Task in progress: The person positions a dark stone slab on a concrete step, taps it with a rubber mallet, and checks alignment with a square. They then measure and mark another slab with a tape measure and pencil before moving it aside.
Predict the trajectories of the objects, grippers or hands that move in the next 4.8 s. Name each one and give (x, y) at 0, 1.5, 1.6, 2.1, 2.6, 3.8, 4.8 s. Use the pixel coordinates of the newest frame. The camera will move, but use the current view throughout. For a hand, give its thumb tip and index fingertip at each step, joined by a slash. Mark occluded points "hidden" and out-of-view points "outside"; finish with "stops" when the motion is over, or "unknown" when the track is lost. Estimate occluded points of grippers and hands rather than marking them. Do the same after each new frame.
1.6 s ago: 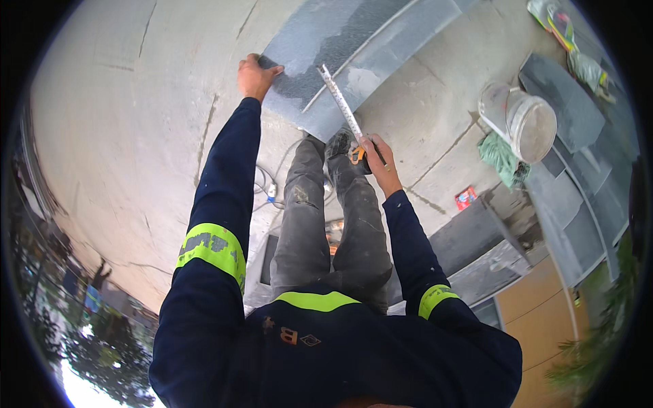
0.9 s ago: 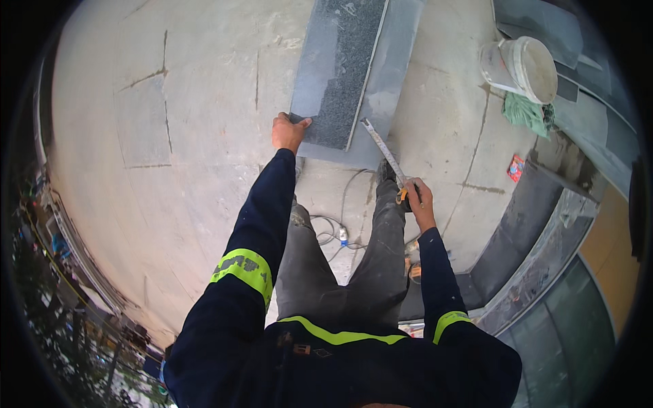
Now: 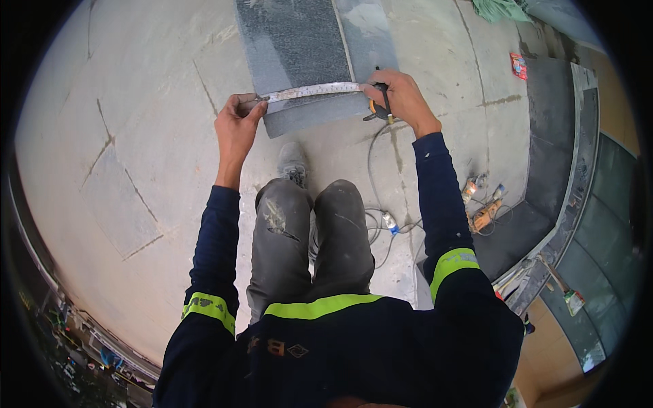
yellow and black tape measure: (379, 103) (378, 93) (379, 99) (373, 90) (373, 94) (415, 100) (421, 98)
black pencil: (386, 99) (386, 103) (395, 108) (367, 139) (362, 139) (420, 101) (383, 120)
left hand: (264, 105)/(258, 99) (338, 86)/(332, 77) stops
right hand: (367, 87)/(374, 87) (372, 93)/(378, 78) (383, 96)/(384, 80) (359, 125)/(364, 115) (354, 124)/(359, 115) (401, 96)/(419, 85) (365, 108)/(365, 99)

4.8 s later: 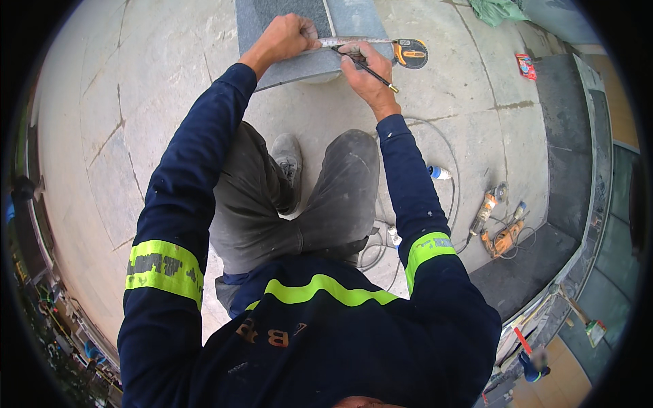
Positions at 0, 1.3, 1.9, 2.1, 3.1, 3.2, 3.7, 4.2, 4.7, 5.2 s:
yellow and black tape measure: (410, 53) hidden (411, 55) (410, 55) (412, 55) (410, 53) (409, 54) (414, 44) (382, 50) (447, 141)
black pencil: (367, 69) (367, 70) (372, 69) (371, 69) (370, 66) (365, 65) (367, 65) (422, 61) hidden hidden
right hand: (344, 56)/(344, 47) (343, 61)/(343, 52) (346, 59)/(345, 51) (342, 56)/(341, 47) (341, 57)/(341, 48) (340, 56)/(340, 48) (340, 57)/(339, 48) (397, 42)/(410, 30) (355, 50)/(376, 43) (420, 124)/(430, 124)

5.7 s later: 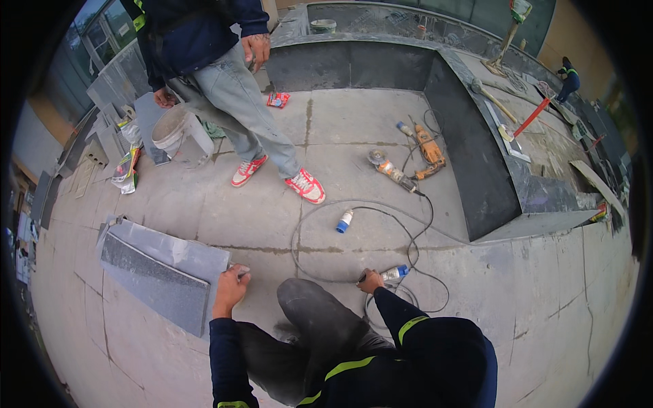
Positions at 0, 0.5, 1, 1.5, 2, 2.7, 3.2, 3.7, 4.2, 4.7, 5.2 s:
narrow dark speckled stone slab: (151, 280) (151, 280) (151, 280) (161, 291) (171, 300) (154, 326) (159, 330) (171, 323) (152, 282) stops
wide smooth grey stone slab: (171, 252) (171, 252) (171, 252) (182, 252) (200, 261) (188, 311) (186, 308) (194, 292) (168, 254) (166, 248) (166, 248)
yellow and black tape measure: (364, 277) (365, 312) stops
black pencil: hidden hidden (231, 227) (244, 245) (239, 254) (232, 306) (218, 282) (214, 266) (243, 287) (200, 327) hidden
metal try square: hidden hidden hidden hidden hidden hidden hidden (201, 263) (230, 268) (176, 308) (86, 343)
left hand: (250, 277)/(248, 271) (244, 285)/(241, 282) (217, 281)/(213, 276) (195, 339)/(202, 340) (197, 335)/(210, 333) (186, 372)/(204, 377) (187, 378)/(210, 387) (193, 363)/(214, 368) (208, 340)/(232, 346) (189, 319)/(210, 319) (89, 353)/(103, 362)
right hand: (358, 285)/(363, 278) (362, 258)/(366, 255) (249, 246)/(246, 227) (242, 255)/(250, 259) (231, 267)/(239, 268) (223, 313)/(229, 313) (224, 285)/(228, 283) (209, 274)/(218, 273) (238, 297)/(246, 293) (200, 339)/(211, 328) unknown

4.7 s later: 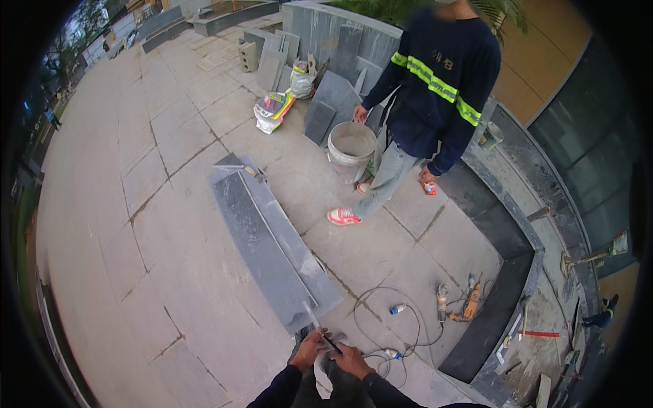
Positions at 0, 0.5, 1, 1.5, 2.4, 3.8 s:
black pencil: (332, 344) (423, 43) (335, 310) (326, 342) outside hidden
metal try square: (313, 319) (266, 334) (236, 368) (243, 324) (289, 370) (308, 397)
left hand: (318, 329)/(325, 333) (270, 343)/(274, 347) (236, 378)/(243, 377) (232, 330)/(233, 331) (276, 372)/(273, 368) (292, 402)/(293, 398)
right hand: (331, 351)/(335, 346) (410, 78)/(418, 61) (330, 314)/(333, 302) (320, 345)/(316, 338) outside unknown

